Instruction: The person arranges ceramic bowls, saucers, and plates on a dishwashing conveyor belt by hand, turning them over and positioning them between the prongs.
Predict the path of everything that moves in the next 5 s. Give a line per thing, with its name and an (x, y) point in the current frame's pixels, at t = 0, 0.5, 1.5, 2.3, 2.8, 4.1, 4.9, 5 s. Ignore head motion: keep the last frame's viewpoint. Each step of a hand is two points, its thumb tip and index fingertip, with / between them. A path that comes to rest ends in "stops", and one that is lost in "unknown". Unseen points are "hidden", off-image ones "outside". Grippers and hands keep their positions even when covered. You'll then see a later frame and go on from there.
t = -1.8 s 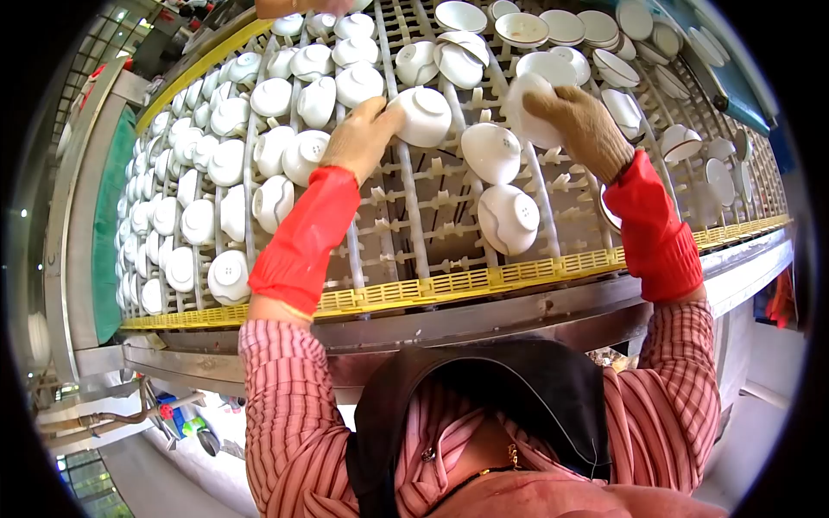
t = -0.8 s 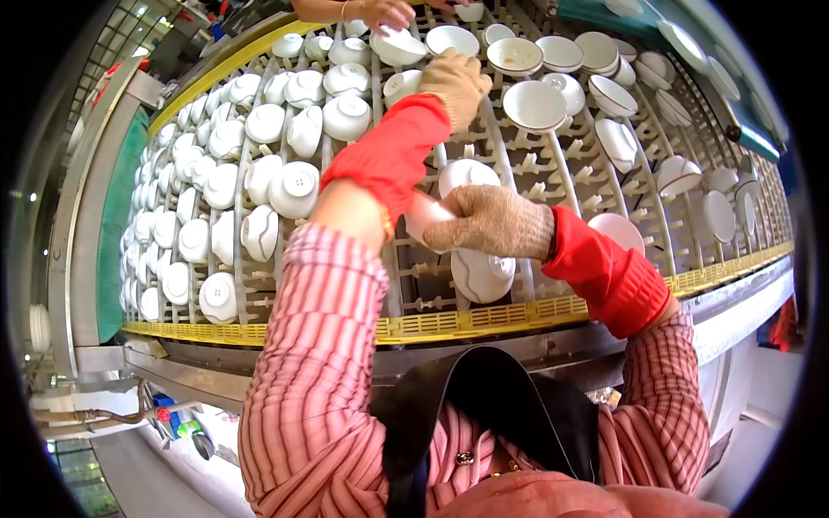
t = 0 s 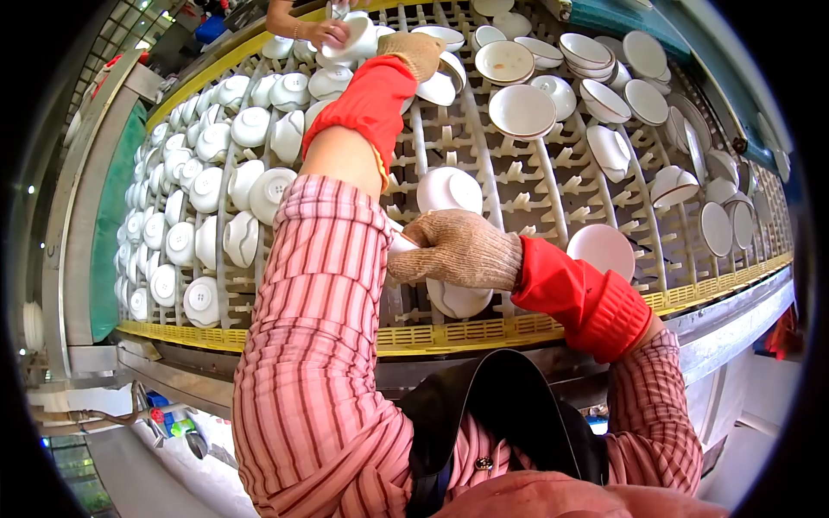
white ceramic bowl: (402, 240) (401, 244) (336, 191) (336, 191) (336, 191) hidden hidden hidden
white ceramic bowl: (460, 293) (460, 293) (464, 279) (415, 310) (269, 269) (345, 281) stops
white ceramic bowl: (447, 67) (444, 48) (396, 168) (396, 168) (396, 168) hidden hidden hidden
brown-rimmed white bowl: (601, 254) (601, 254) (601, 254) (574, 281) (488, 263) (573, 211) stops
brown-rimmed white bowl: hidden hidden hidden hidden hidden (655, 185) (670, 129) (658, 117)
brown-rimmed white bowl: hidden hidden hidden hidden hidden (667, 121) (650, 114) (649, 114)
left hand: (435, 61)/(439, 53) (429, 48)/(434, 43) (450, 293)/(451, 234) (397, 295)/(409, 257) (280, 291)/(252, 284) (647, 154)/(646, 118) (492, 112)/(463, 106) (500, 112)/(473, 107)
right hand: (390, 267)/(408, 267) (403, 255)/(415, 254) (515, 141)/(540, 131) (547, 287)/(546, 227) (503, 245)/(487, 193) (670, 179)/(668, 175) (673, 128)/(675, 101) (660, 104)/(668, 68)

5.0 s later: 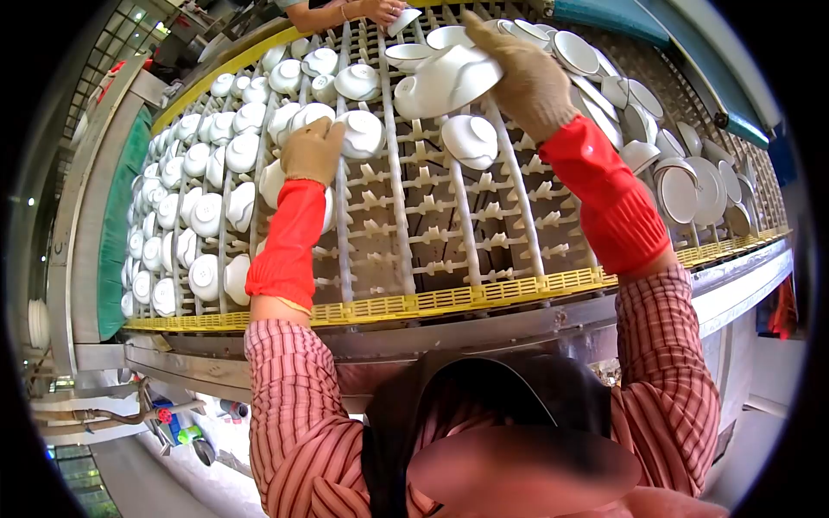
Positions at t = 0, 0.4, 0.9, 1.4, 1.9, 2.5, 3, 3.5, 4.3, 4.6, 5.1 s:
brown-rimmed white bowl: (456, 80) (432, 135) (433, 137) (448, 213) hidden hidden hidden hidden hidden hidden hidden
brown-rimmed white bowl: (527, 83) (525, 83) (531, 136) (469, 136) (469, 136) (469, 136) (469, 136) (469, 136) (469, 136) hidden hidden
brown-rimmed white bowl: hidden hidden (552, 89) (552, 89) (576, 109) (584, 162) (493, 190) stops
small white cup: hidden hidden hidden (540, 120) (532, 114) (438, 245) (457, 247) (354, 232) (378, 202) (372, 206) (372, 206)
brown-rimmed white bowl: hidden hidden (623, 216) (623, 216) (623, 216) (623, 216) (635, 215) (646, 214) (602, 196) stops
white ceramic bowl: hidden hidden hidden hidden hidden (519, 106) (519, 106) (519, 106) (519, 106) (530, 107) (531, 127)
brown-rimmed white bowl: hidden hidden hidden hidden hidden hidden hidden hidden (647, 158) (633, 155) (614, 80)
left hand: (342, 127)/(329, 127) (453, 163)/(437, 118) (455, 137)/(446, 105) (494, 147)/(479, 112) (514, 94)/(514, 79) (359, 186)/(350, 155) (481, 274)/(472, 220) (356, 231)/(345, 203) (414, 236)/(399, 217) (547, 119)/(521, 109) (518, 110)/(511, 104)
right hand: (484, 65)/(477, 21) (531, 107)/(538, 96) (529, 124)/(525, 120) (578, 145)/(591, 118) (570, 131)/(575, 118) (593, 176)/(585, 149) (546, 203)/(546, 192) (630, 231)/(626, 184) (613, 186)/(607, 156) (630, 188)/(628, 170) (614, 92)/(608, 67)

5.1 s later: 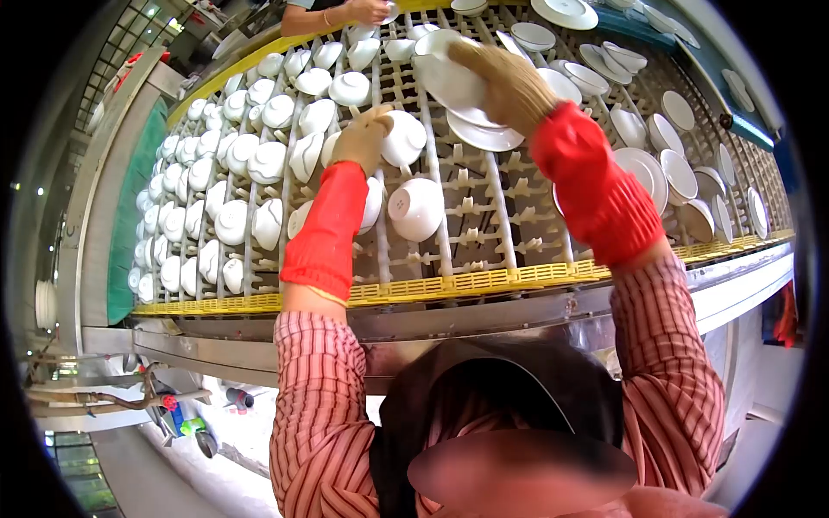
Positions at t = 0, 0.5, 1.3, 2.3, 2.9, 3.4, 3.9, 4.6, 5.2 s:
white ceramic bowl: (402, 137) (353, 151) hidden hidden hidden hidden hidden hidden hidden
stack of white plates: (486, 126) (486, 126) (415, 101) (443, 110) stops
brown-rimmed white bowl: (449, 71) (409, 91) hidden hidden hidden hidden hidden hidden hidden
brown-rimmed white bowl: (581, 193) (581, 193) (595, 191) (602, 190) (628, 198) stops
white ceramic bowl: hidden (485, 74) (485, 74) (472, 65) (501, 103) (509, 125) stops
white ceramic bowl: hidden hidden (544, 123) (544, 123) (544, 123) (552, 117) (499, 195) (500, 236) hidden
brown-rimmed white bowl: hidden hidden (677, 177) (677, 177) (638, 137) (603, 140) stops
white ceramic bowl: hidden hidden hidden hidden (604, 88) (601, 87) (596, 95) (534, 175) (534, 175)
left hand: (380, 125)/(383, 118) (460, 147)/(461, 106) (400, 65)/(369, 48) (504, 92)/(482, 66) (502, 72)/(491, 77) (552, 121)/(543, 112) (491, 154)/(493, 142) (537, 147)/(537, 109) (511, 77)/(511, 77)
right hand: (463, 83)/(446, 57) (536, 166)/(535, 131) (588, 179)/(592, 140) (589, 178)/(590, 148) (650, 119)/(649, 106) (602, 104)/(600, 84) (595, 106)/(596, 97) (567, 161)/(563, 127) (630, 189)/(621, 151)

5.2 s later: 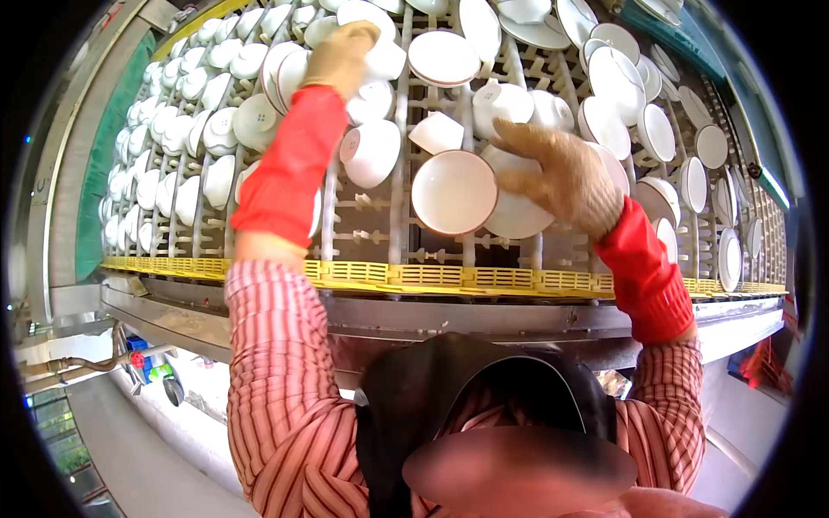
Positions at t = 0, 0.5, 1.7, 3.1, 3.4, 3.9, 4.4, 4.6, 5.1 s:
brown-rimmed white bowl: (455, 192) (445, 185) (439, 220) (439, 220) (439, 220) (439, 220) hidden hidden hidden
white ceramic plate: (521, 194) (521, 194) (521, 194) (469, 31) (468, 49) (479, 52) stops
white ceramic bowl: hidden hidden (601, 132) (616, 170) stops
white ceramic plate: (617, 85) (617, 85) (617, 85) (618, 88) (601, 80) (609, 76) (502, 45) stops
brown-rimmed white bowl: hidden (598, 179) (598, 179) (598, 179) (598, 179) (595, 176) (502, 227) (515, 216) (515, 216)
white ceramic bowl: hidden hidden hidden hidden hidden hidden hidden (645, 89) (632, 102)
left hand: (367, 38)/(380, 37) (377, 168)/(377, 151) (456, 59)/(437, 46) (462, 9)/(445, 1) (475, 31)/(444, 16) (583, 215)/(595, 193) (511, 180)/(507, 173) (585, 179)/(577, 142) (627, 245)/(654, 226)
right hand: (503, 178)/(506, 125) (453, 224)/(447, 197) (608, 137)/(608, 106) (631, 123)/(642, 96) (597, 114)/(607, 75) (617, 65)/(619, 68) (594, 78)/(600, 66) (633, 134)/(642, 111) (666, 108)/(651, 108)

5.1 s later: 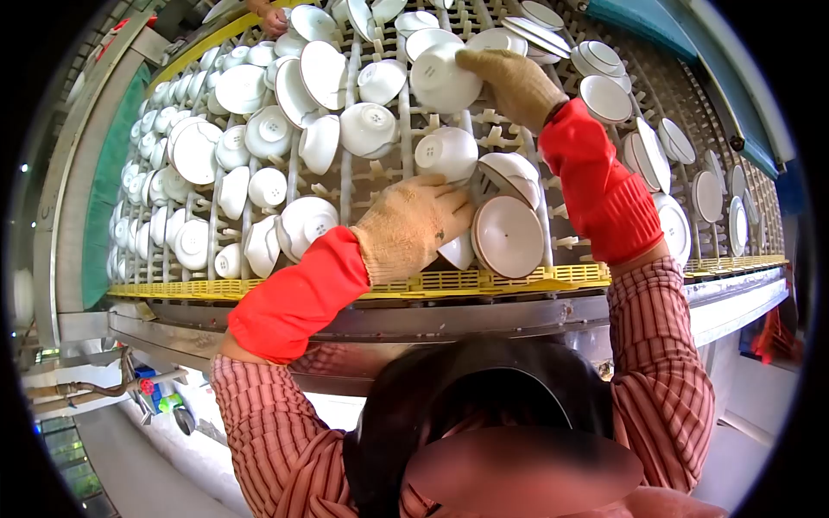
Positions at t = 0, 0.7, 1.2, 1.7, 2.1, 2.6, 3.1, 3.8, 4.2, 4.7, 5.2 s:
brown-rimmed white bowl: (455, 246) (385, 212) stops
white ceramic bowl: (446, 78) (443, 104) (443, 104) (443, 104) (443, 104) (443, 104) (443, 104) (443, 104) (443, 104) (443, 104) hidden
white ceramic bowl: (605, 98) (564, 121) (508, 120) (508, 120) (508, 120) (508, 120) (508, 120) (508, 120) (508, 120) (508, 120) hidden
brown-rimmed white bowl: (510, 177) (510, 177) (510, 177) (563, 131) (569, 195) stops
brown-rimmed white bowl: (508, 237) (508, 237) (508, 237) (508, 237) (517, 241) (529, 245) (523, 233) (545, 221) stops
white ceramic plate: (652, 154) (652, 154) (652, 150) (652, 145) (663, 149) (591, 75) (543, 77) stops
brown-rimmed white bowl: hidden (605, 102) (605, 102) (605, 102) (605, 102) (605, 102) (629, 94) (597, 133) stops
brown-rimmed white bowl: hidden hidden hidden hidden (681, 177) (681, 177) (681, 177) (651, 174) (633, 162) (641, 174) (578, 151)
white ceramic bowl: hidden hidden hidden hidden hidden hidden (681, 148) (674, 147) (670, 146) (628, 132) (628, 132)
left hand: (437, 237)/(473, 208) (396, 248)/(389, 224) (503, 182)/(536, 157) (549, 132)/(569, 92) (556, 297)/(563, 232) (546, 265)/(556, 213) (532, 183)/(522, 166) (620, 208)/(624, 186) (613, 116)/(613, 122) (627, 201)/(620, 162) (545, 139)/(532, 139)
right hand: (469, 66)/(469, 75) (561, 122)/(562, 112) (609, 130)/(628, 108) (638, 168)/(656, 129) (667, 166)/(673, 143) (621, 63)/(616, 59) (616, 116)/(618, 118) (652, 144)/(658, 122) (678, 125)/(665, 118) (668, 147)/(678, 131) (691, 194)/(705, 161)

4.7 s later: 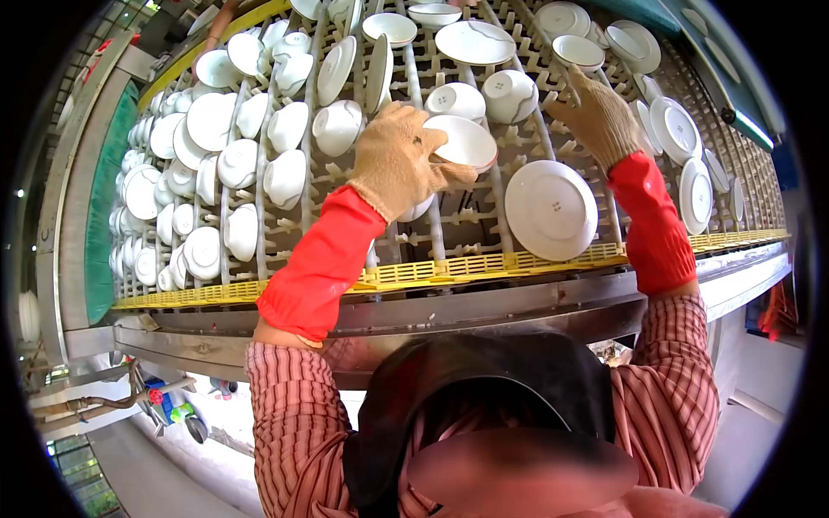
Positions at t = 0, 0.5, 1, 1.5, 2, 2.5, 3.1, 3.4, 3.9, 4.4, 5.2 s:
brown-rimmed white bowl: (460, 144) (416, 136) (408, 124) (415, 102) (402, 125) stops
white ceramic bowl: (623, 155) (617, 154) (584, 117) (574, 134) (574, 134) (574, 134) (574, 134) (574, 134) (581, 138) (579, 133) (569, 135)
white ceramic plate: (551, 210) (551, 210) (551, 210) (551, 210) (556, 209) (583, 204) (396, 50) (389, 53) (391, 68) stops
white ceramic plate: (675, 131) (675, 131) (675, 131) (675, 131) (675, 122) (658, 105) (622, 106) (520, 46) (424, 63) stops
brown-rimmed white bowl: hidden hidden hidden hidden hidden hidden hidden hidden hidden (678, 136) (649, 134)
left hand: (465, 180)/(448, 136) (372, 134)/(370, 137) (425, 142)/(399, 110) (387, 107)/(401, 70) (524, 222)/(542, 189) (565, 200)/(576, 181) (389, 61)/(374, 64) (406, 62)/(380, 68) (594, 178)/(589, 120) (585, 156)/(592, 111) (648, 158)/(637, 144)
right hand: (553, 101)/(575, 78) (607, 156)/(622, 109) (584, 104)/(586, 96) (615, 119)/(628, 92) (669, 142)/(686, 106) (665, 132)/(676, 125) (644, 87)/(637, 80) (555, 43)/(538, 26) (629, 120)/(639, 90) (658, 150)/(660, 118) (686, 180)/(690, 152)

